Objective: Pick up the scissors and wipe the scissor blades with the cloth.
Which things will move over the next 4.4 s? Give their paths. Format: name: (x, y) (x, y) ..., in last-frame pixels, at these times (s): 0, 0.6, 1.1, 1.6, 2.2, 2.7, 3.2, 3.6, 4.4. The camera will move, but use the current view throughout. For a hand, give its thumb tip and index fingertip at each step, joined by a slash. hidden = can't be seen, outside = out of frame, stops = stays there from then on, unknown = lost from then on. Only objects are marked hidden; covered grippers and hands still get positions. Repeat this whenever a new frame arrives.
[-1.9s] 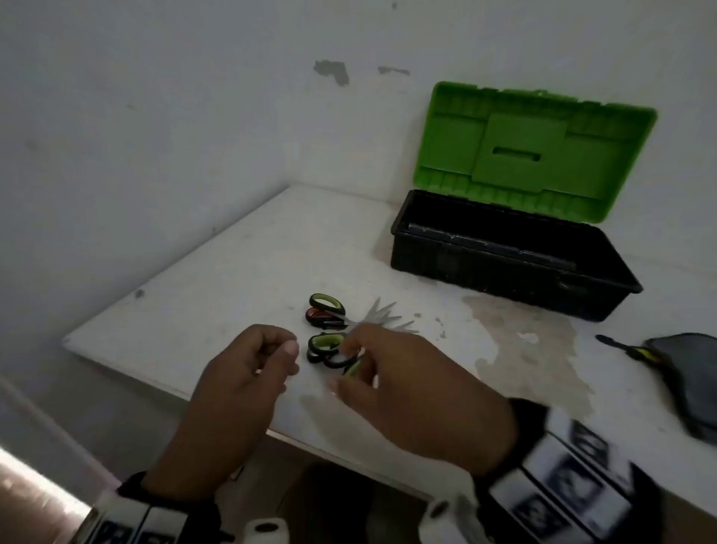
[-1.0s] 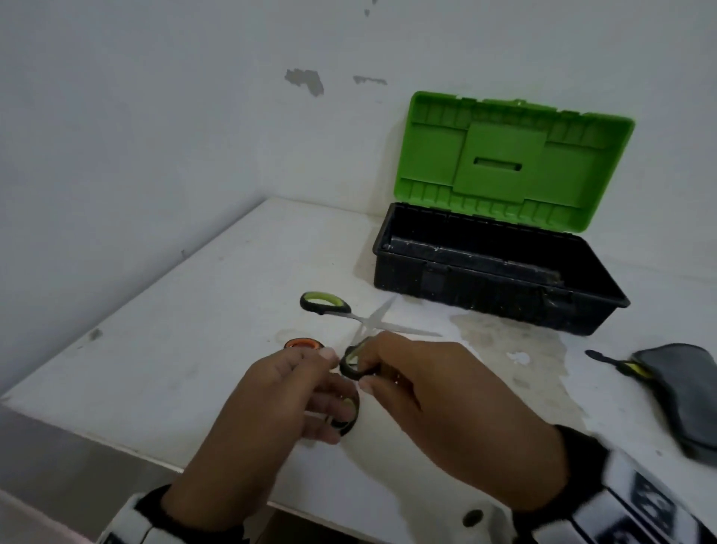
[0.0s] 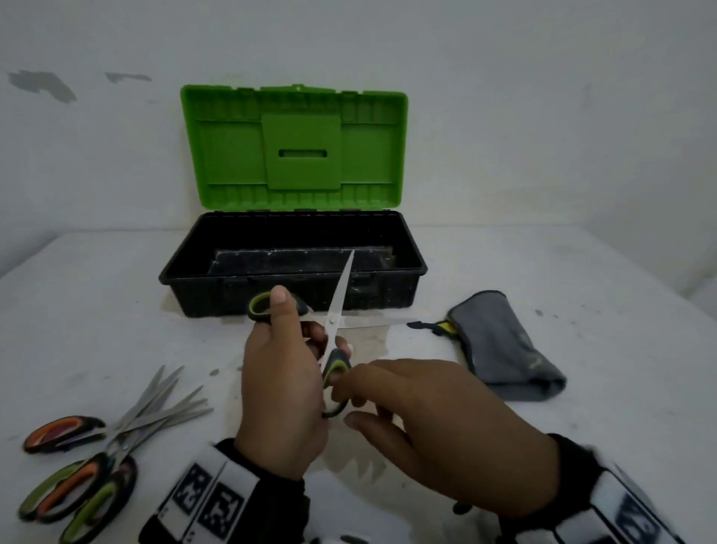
black and green scissors: (333, 322) (359, 296) (346, 259) (296, 215) (301, 219) (307, 227) (306, 224) (300, 218) (305, 216)
grey cloth: (504, 345) (497, 345) (489, 291) (360, 290) (329, 301) (339, 302) (337, 301) (333, 298) (338, 296)
left hand: (274, 286)/(311, 305) (309, 259)/(336, 280) (291, 228)/(320, 247) (240, 185)/(278, 211) (261, 194)/(289, 216) (262, 199)/(287, 227) (255, 186)/(288, 216) (248, 179)/(281, 217) (252, 177)/(285, 216)
right hand: (343, 427)/(327, 403) (512, 310)/(542, 333) (498, 256)/(511, 268) (354, 234)/(363, 232) (323, 224)/(316, 221) (334, 221)/(330, 222) (329, 221)/(327, 221) (327, 221)/(324, 221) (329, 215)/(327, 218)

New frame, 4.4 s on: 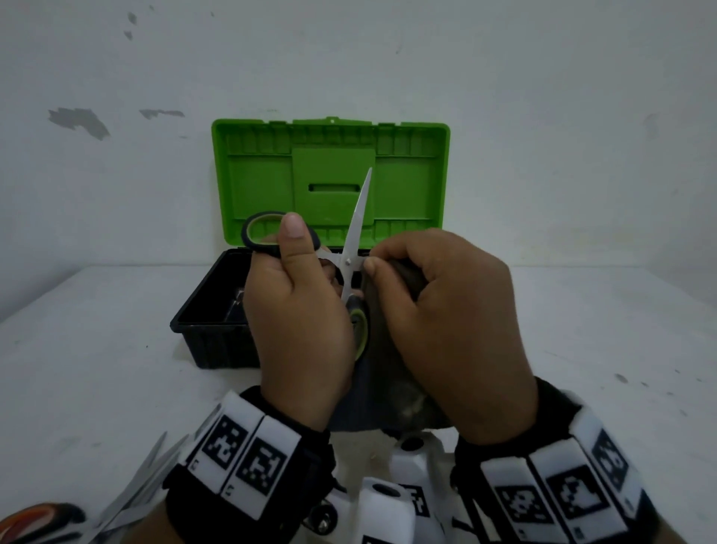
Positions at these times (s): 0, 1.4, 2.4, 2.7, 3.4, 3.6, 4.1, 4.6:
black and green scissors: (348, 261) (327, 260) (305, 248) (323, 258) (337, 265) stops
grey cloth: (385, 365) (373, 334) (427, 300) (383, 339) (377, 361) (372, 364) (386, 358) (380, 354)
left hand: (284, 212)/(322, 261) (258, 224)/(300, 268) (229, 215)/(279, 247) (256, 223)/(297, 261) (280, 221)/(315, 261) (277, 223)/(312, 257) (288, 226)/(316, 265) (277, 222)/(312, 262)
right hand: (376, 259)/(373, 262) (383, 261)/(374, 248) (455, 218)/(444, 209) (382, 252)/(398, 228) (374, 268)/(365, 260) (370, 270)/(361, 261) (364, 266)/(371, 253) (366, 270)/(369, 264)

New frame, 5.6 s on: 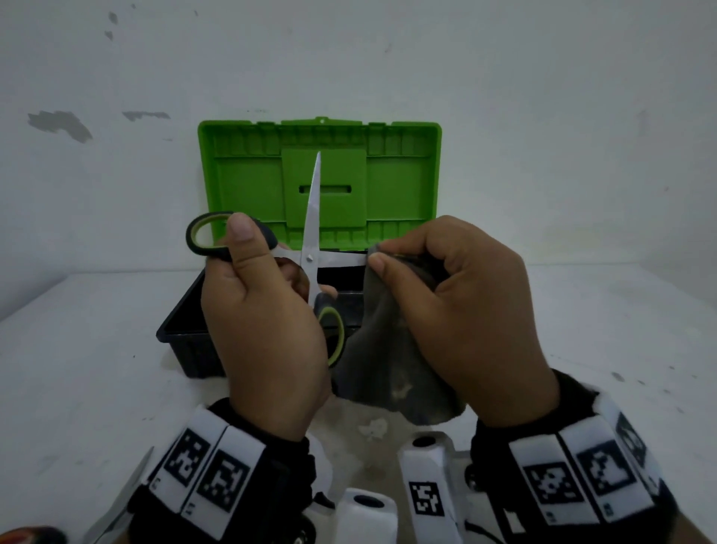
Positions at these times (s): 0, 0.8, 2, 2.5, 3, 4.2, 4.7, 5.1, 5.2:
black and green scissors: (310, 258) (345, 287) (350, 298) (353, 298) (354, 305) (342, 292) (352, 302) (338, 296) (343, 294)
grey cloth: (387, 342) (428, 330) (399, 347) (408, 350) (408, 345) (452, 306) (418, 340) (401, 355) (407, 352)
left hand: (234, 222)/(281, 266) (317, 213)/(317, 279) (336, 226)/(329, 282) (340, 223)/(332, 281) (343, 229)/(337, 284) (323, 221)/(324, 280) (340, 229)/(328, 288) (325, 223)/(321, 279) (326, 224)/(325, 280)
right hand: (382, 258)/(388, 257) (401, 281)/(423, 259) (376, 276)/(382, 280) (392, 263)/(399, 272) (405, 256)/(412, 267) (477, 218)/(471, 220) (390, 266)/(398, 261) (366, 292)/(348, 281) (379, 282)/(361, 270)

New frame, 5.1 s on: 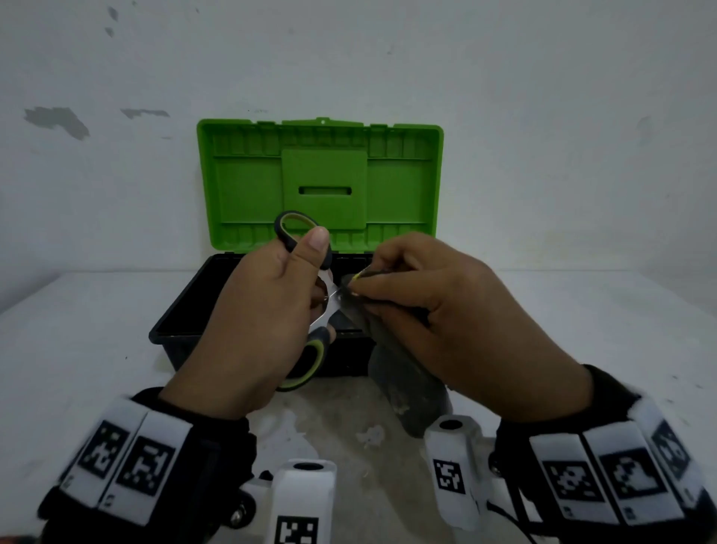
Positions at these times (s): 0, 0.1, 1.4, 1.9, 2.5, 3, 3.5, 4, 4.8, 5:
black and green scissors: (336, 298) (342, 297) (344, 304) (348, 308) (358, 314) (379, 292) (382, 305) (385, 292) (355, 193) (349, 200)
grey cloth: (401, 361) (407, 358) (400, 366) (410, 371) (453, 345) (438, 393) (437, 422) (438, 436) (419, 412) (422, 415)
left hand: (324, 223)/(320, 281) (326, 224)/(324, 282) (332, 228)/(329, 281) (337, 232)/(327, 286) (349, 243)/(337, 296) (395, 306)/(348, 308) (384, 322)/(345, 315) (342, 276)/(278, 253) (276, 190)/(319, 208) (260, 196)/(308, 209)
right hand: (365, 295)/(348, 284) (379, 285)/(361, 273) (364, 283)/(382, 286) (366, 284)/(387, 291) (437, 259)/(457, 271) (393, 252)/(420, 320) (392, 282)/(420, 319) (414, 288)/(441, 337) (398, 280)/(395, 302) (379, 294)/(383, 315)

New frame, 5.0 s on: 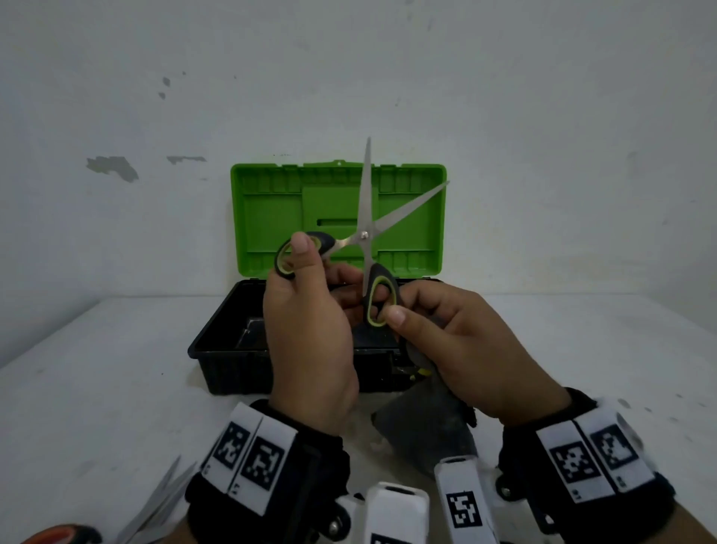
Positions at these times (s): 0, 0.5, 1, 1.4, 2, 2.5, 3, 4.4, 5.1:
black and green scissors: (365, 236) (346, 257) (348, 265) (363, 273) (369, 279) (384, 283) (382, 285) (363, 273) (329, 290)
grey cloth: (428, 415) (437, 402) (437, 356) (432, 350) (425, 353) (432, 365) (428, 374) (414, 403) (431, 381)
left hand: (294, 233)/(331, 243) (272, 241)/(309, 254) (281, 245)/(317, 262) (304, 249)/(333, 275) (340, 249)/(362, 282) (360, 252)/(372, 296) (360, 251)/(371, 305) (324, 245)/(342, 267) (252, 261)/(286, 273)
right hand: (391, 312)/(394, 330) (382, 301)/(403, 335) (413, 274)/(414, 277) (409, 265)/(414, 264) (407, 273)/(404, 265) (404, 280)/(401, 281) (400, 283)/(397, 285) (375, 329)/(373, 331) (392, 311)/(390, 309)

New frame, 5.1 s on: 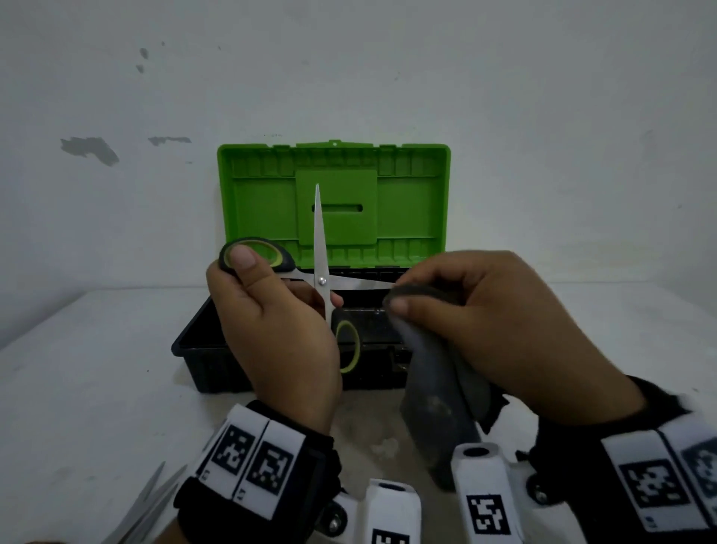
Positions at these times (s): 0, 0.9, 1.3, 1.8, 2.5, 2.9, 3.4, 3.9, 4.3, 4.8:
black and green scissors: (323, 280) (362, 272) (395, 259) (379, 257) (355, 254) (377, 267) (366, 269) (375, 271) (379, 280) (364, 318)
grey cloth: (439, 384) (460, 355) (468, 344) (488, 336) (490, 319) (444, 363) (478, 347) (474, 342) (475, 349) (431, 360)
left hand: (233, 248)/(274, 262) (279, 244)/(309, 252) (324, 239)/(342, 241) (304, 232)/(328, 236) (281, 224)/(313, 231) (307, 230)/(336, 240) (303, 231)/(325, 240) (318, 225)/(340, 238) (325, 224)/(345, 245) (348, 235)/(351, 267)
right hand: (394, 304)/(392, 302) (427, 263)/(432, 268) (442, 245)/(445, 248) (469, 244)/(471, 251) (491, 226)/(484, 228) (416, 270)/(411, 269) (450, 256)/(444, 252) (445, 265)/(436, 261) (455, 275)/(446, 277) (391, 305)/(389, 283)

